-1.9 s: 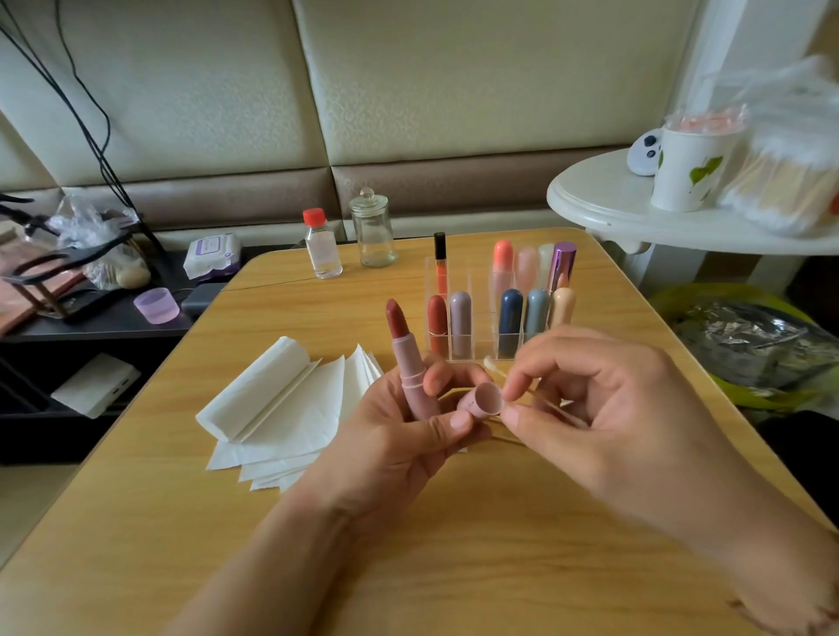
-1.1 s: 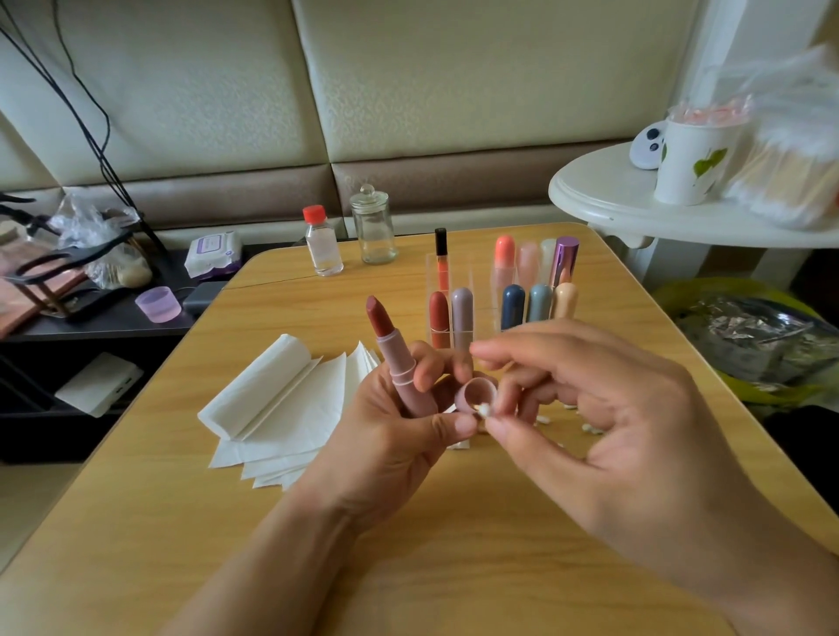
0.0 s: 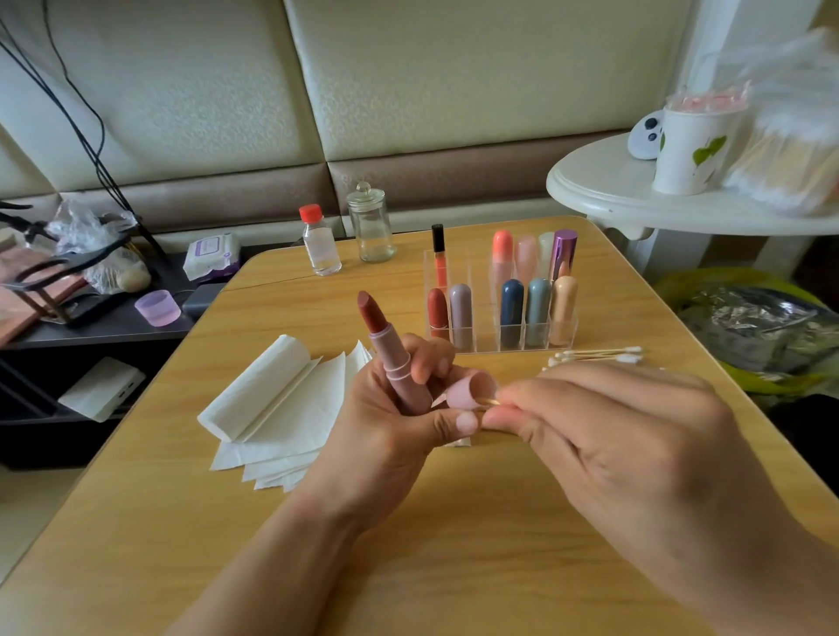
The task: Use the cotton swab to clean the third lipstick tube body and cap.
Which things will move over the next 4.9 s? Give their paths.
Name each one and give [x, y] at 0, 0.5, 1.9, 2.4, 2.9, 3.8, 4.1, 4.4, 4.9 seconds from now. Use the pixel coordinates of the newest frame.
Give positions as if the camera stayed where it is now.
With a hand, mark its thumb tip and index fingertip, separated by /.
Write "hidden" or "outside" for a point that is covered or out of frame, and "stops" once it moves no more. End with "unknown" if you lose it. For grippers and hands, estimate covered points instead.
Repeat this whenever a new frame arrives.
open red lipstick in pink tube: [392, 353] [410, 365] [391, 359] hidden hidden hidden hidden hidden [427, 370]
pink lipstick cap: [469, 392] [481, 405] [447, 376] hidden hidden hidden hidden hidden [489, 393]
wooden cotton swab: [490, 401] hidden [471, 387] hidden hidden hidden hidden hidden hidden
left hand: [485, 427]/[436, 382] [504, 435]/[457, 407] [479, 384]/[446, 380] unknown
right hand: [501, 396]/[520, 408] [482, 400]/[491, 395] [475, 384]/[480, 375] unknown

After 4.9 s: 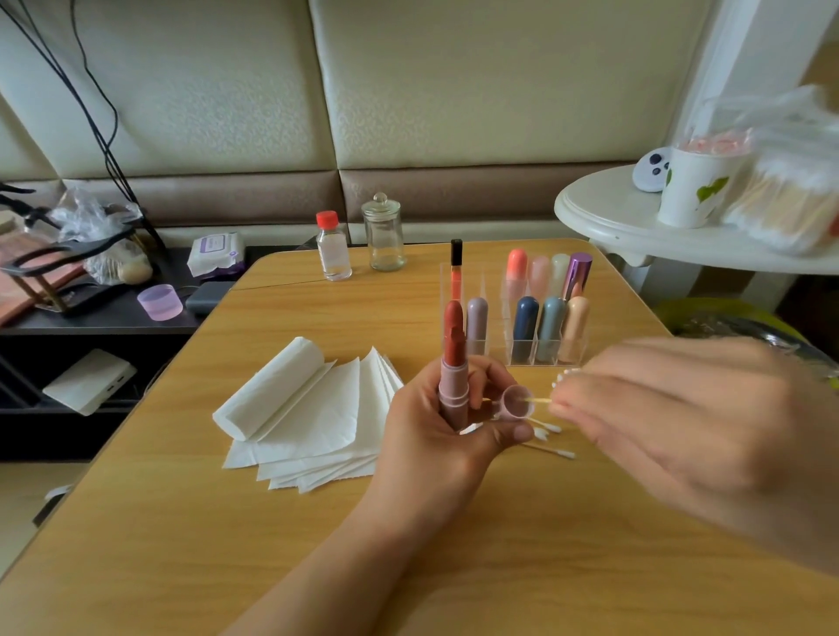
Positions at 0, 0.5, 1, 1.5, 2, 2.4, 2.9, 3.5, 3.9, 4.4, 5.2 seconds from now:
open red lipstick in pink tube: [454, 379] [467, 379] [466, 379] [472, 378] [478, 384] [479, 382] [484, 390] [484, 387] [487, 382] [468, 379] [465, 375]
pink lipstick cap: [514, 404] [528, 408] [532, 413] [531, 414] [532, 427] [531, 424] [530, 436] [531, 433] [539, 428] [531, 418] [528, 413]
wooden cotton swab: hidden [553, 409] [575, 386] [582, 404] [584, 404] [583, 403] [570, 430] [572, 432] [580, 405] [599, 422] [545, 420]
left hand: [526, 427]/[512, 403] [529, 423]/[509, 404] [537, 428]/[534, 399] [538, 434]/[536, 399] [538, 442]/[539, 410] [538, 443]/[533, 415] [532, 450]/[523, 420] [536, 449]/[535, 416] [542, 448]/[550, 411] [539, 437]/[541, 403] [532, 440]/[496, 403]

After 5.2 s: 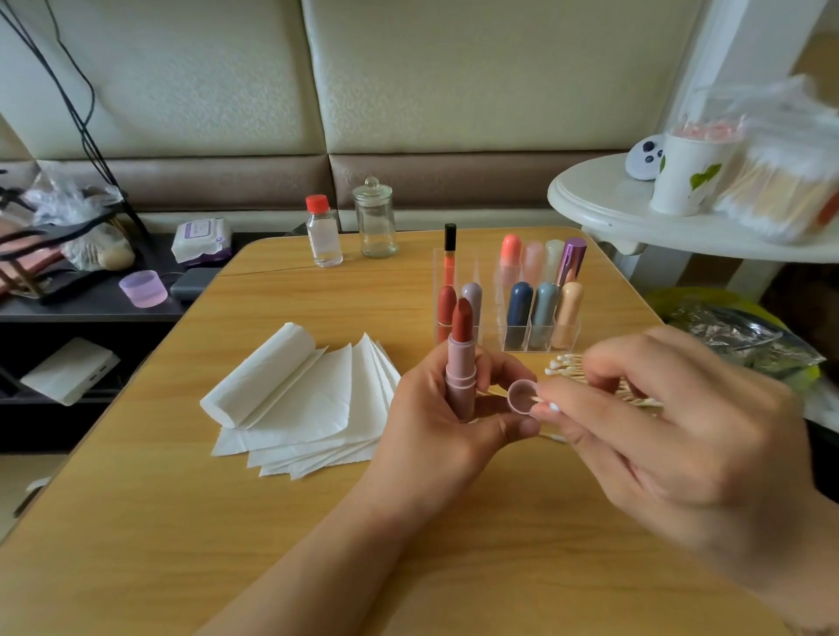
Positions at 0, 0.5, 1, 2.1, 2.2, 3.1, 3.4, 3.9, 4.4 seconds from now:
open red lipstick in pink tube: [460, 359] [467, 363] [469, 365] [471, 368] [470, 368] [473, 371] [471, 369] [474, 368] [460, 363]
wooden cotton swab: [541, 403] [547, 407] [539, 409] [539, 421] [546, 414] [549, 413] [543, 424] [550, 424] hidden
left hand: [527, 424]/[490, 388] [532, 427]/[505, 392] [548, 424]/[535, 394] [546, 425]/[519, 393] [544, 431]/[518, 395] [547, 433]/[530, 397] [547, 430]/[537, 395] [542, 435]/[540, 402] [536, 416]/[507, 393]
right hand: [552, 381]/[562, 381] [552, 380]/[558, 398] [565, 392]/[574, 405] [560, 393]/[554, 406] [562, 385]/[558, 404] [559, 391]/[557, 409] [565, 407]/[560, 416] [564, 405]/[564, 416] unknown

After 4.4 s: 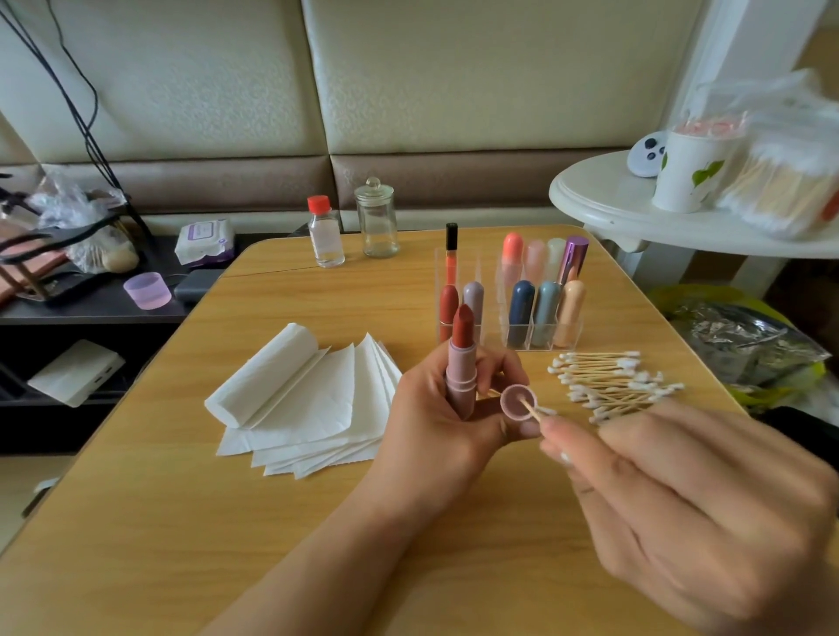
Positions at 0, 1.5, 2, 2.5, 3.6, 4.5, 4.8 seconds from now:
open red lipstick in pink tube: [461, 362] [480, 366] [468, 358] [473, 362] [470, 359] [428, 338] [430, 338]
pink lipstick cap: [518, 403] [531, 408] [524, 399] [529, 403] [521, 398] [488, 362] [492, 362]
wooden cotton swab: hidden [583, 420] [594, 412] [599, 427] [569, 428] hidden hidden
left hand: [538, 414]/[509, 392] [532, 420]/[533, 391] [523, 411]/[511, 386] [529, 406]/[514, 390] [521, 400]/[528, 387] [496, 362]/[495, 353] [494, 365]/[493, 354]

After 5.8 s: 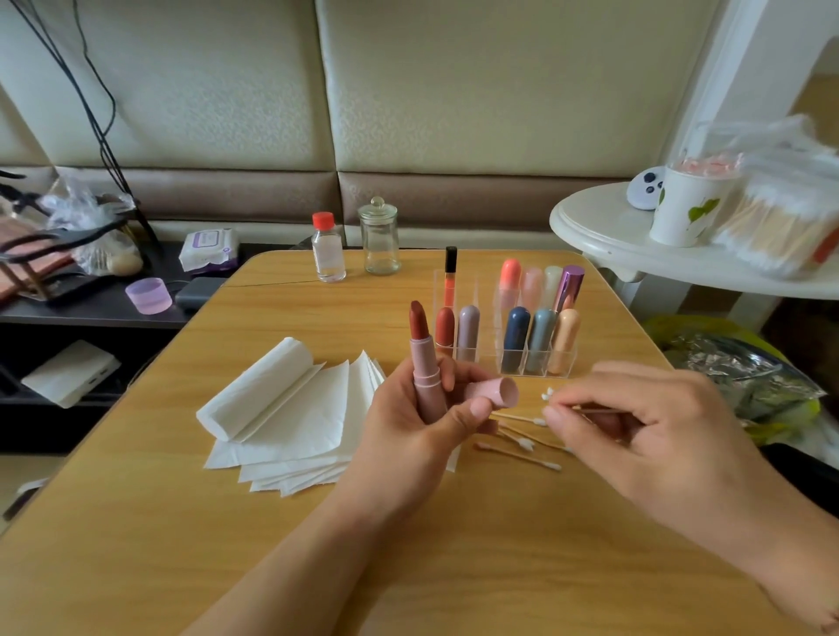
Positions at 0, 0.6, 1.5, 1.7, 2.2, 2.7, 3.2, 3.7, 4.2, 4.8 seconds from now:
open red lipstick in pink tube: [425, 361] [435, 368] [442, 374] [436, 373] [437, 372] [442, 378] [448, 381] [451, 382] [451, 382] [465, 387]
pink lipstick cap: [492, 392] [496, 399] [504, 410] [504, 412] [502, 414] [508, 424] [510, 429] [515, 430] [513, 431] [519, 433]
wooden cotton swab: [587, 412] [526, 392] [546, 398] [549, 410] [541, 425] [543, 427] [549, 428] stops
left hand: [487, 400]/[469, 385] [499, 416]/[471, 391] [511, 428]/[474, 402] [511, 431]/[474, 401] [507, 434]/[483, 402] [505, 443]/[461, 411] [511, 448]/[464, 414] [514, 451]/[467, 417] [514, 453]/[467, 419] [516, 432]/[493, 416]
right hand: [549, 409]/[544, 424] [538, 387]/[524, 400] [533, 409]/[554, 423] [540, 405]/[557, 435] [539, 416]/[554, 459] [547, 436]/[579, 475] [553, 434]/[567, 466] [556, 436]/[592, 474] [548, 428]/[579, 478] [542, 426]/[526, 436]

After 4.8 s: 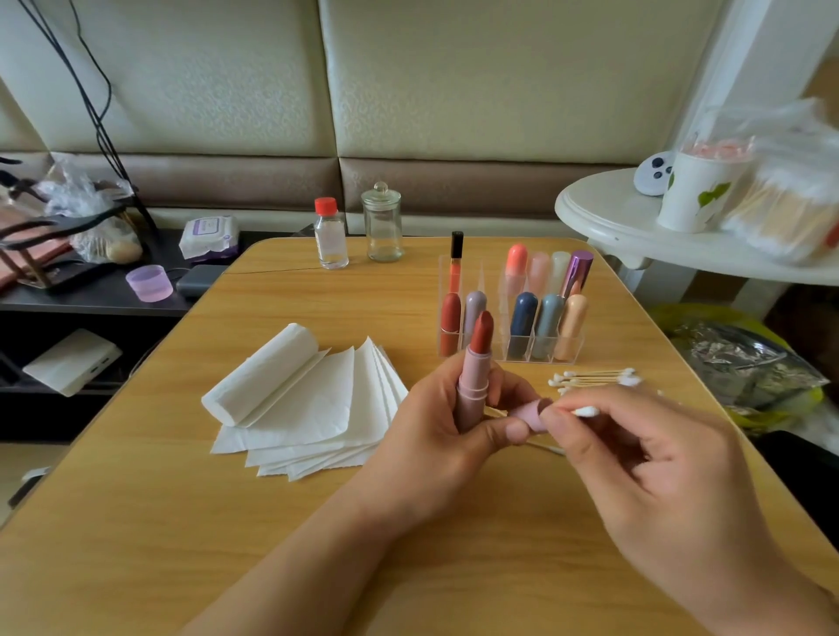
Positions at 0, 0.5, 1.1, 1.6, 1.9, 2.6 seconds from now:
open red lipstick in pink tube: [475, 371] [440, 357] [454, 358] [457, 355] [457, 356] [463, 361]
pink lipstick cap: [530, 417] [503, 383] [517, 396] [532, 413] stops
wooden cotton swab: [564, 413] [571, 406] [583, 417] [597, 432] [598, 444] [590, 439]
left hand: [526, 417]/[503, 400] [513, 397]/[473, 382] [512, 389]/[490, 386] [516, 392]/[481, 395] stops
right hand: [555, 409]/[538, 419] [585, 397]/[565, 394] [588, 407]/[580, 422] [615, 429]/[602, 451] [609, 442]/[598, 462] [603, 446]/[587, 437]

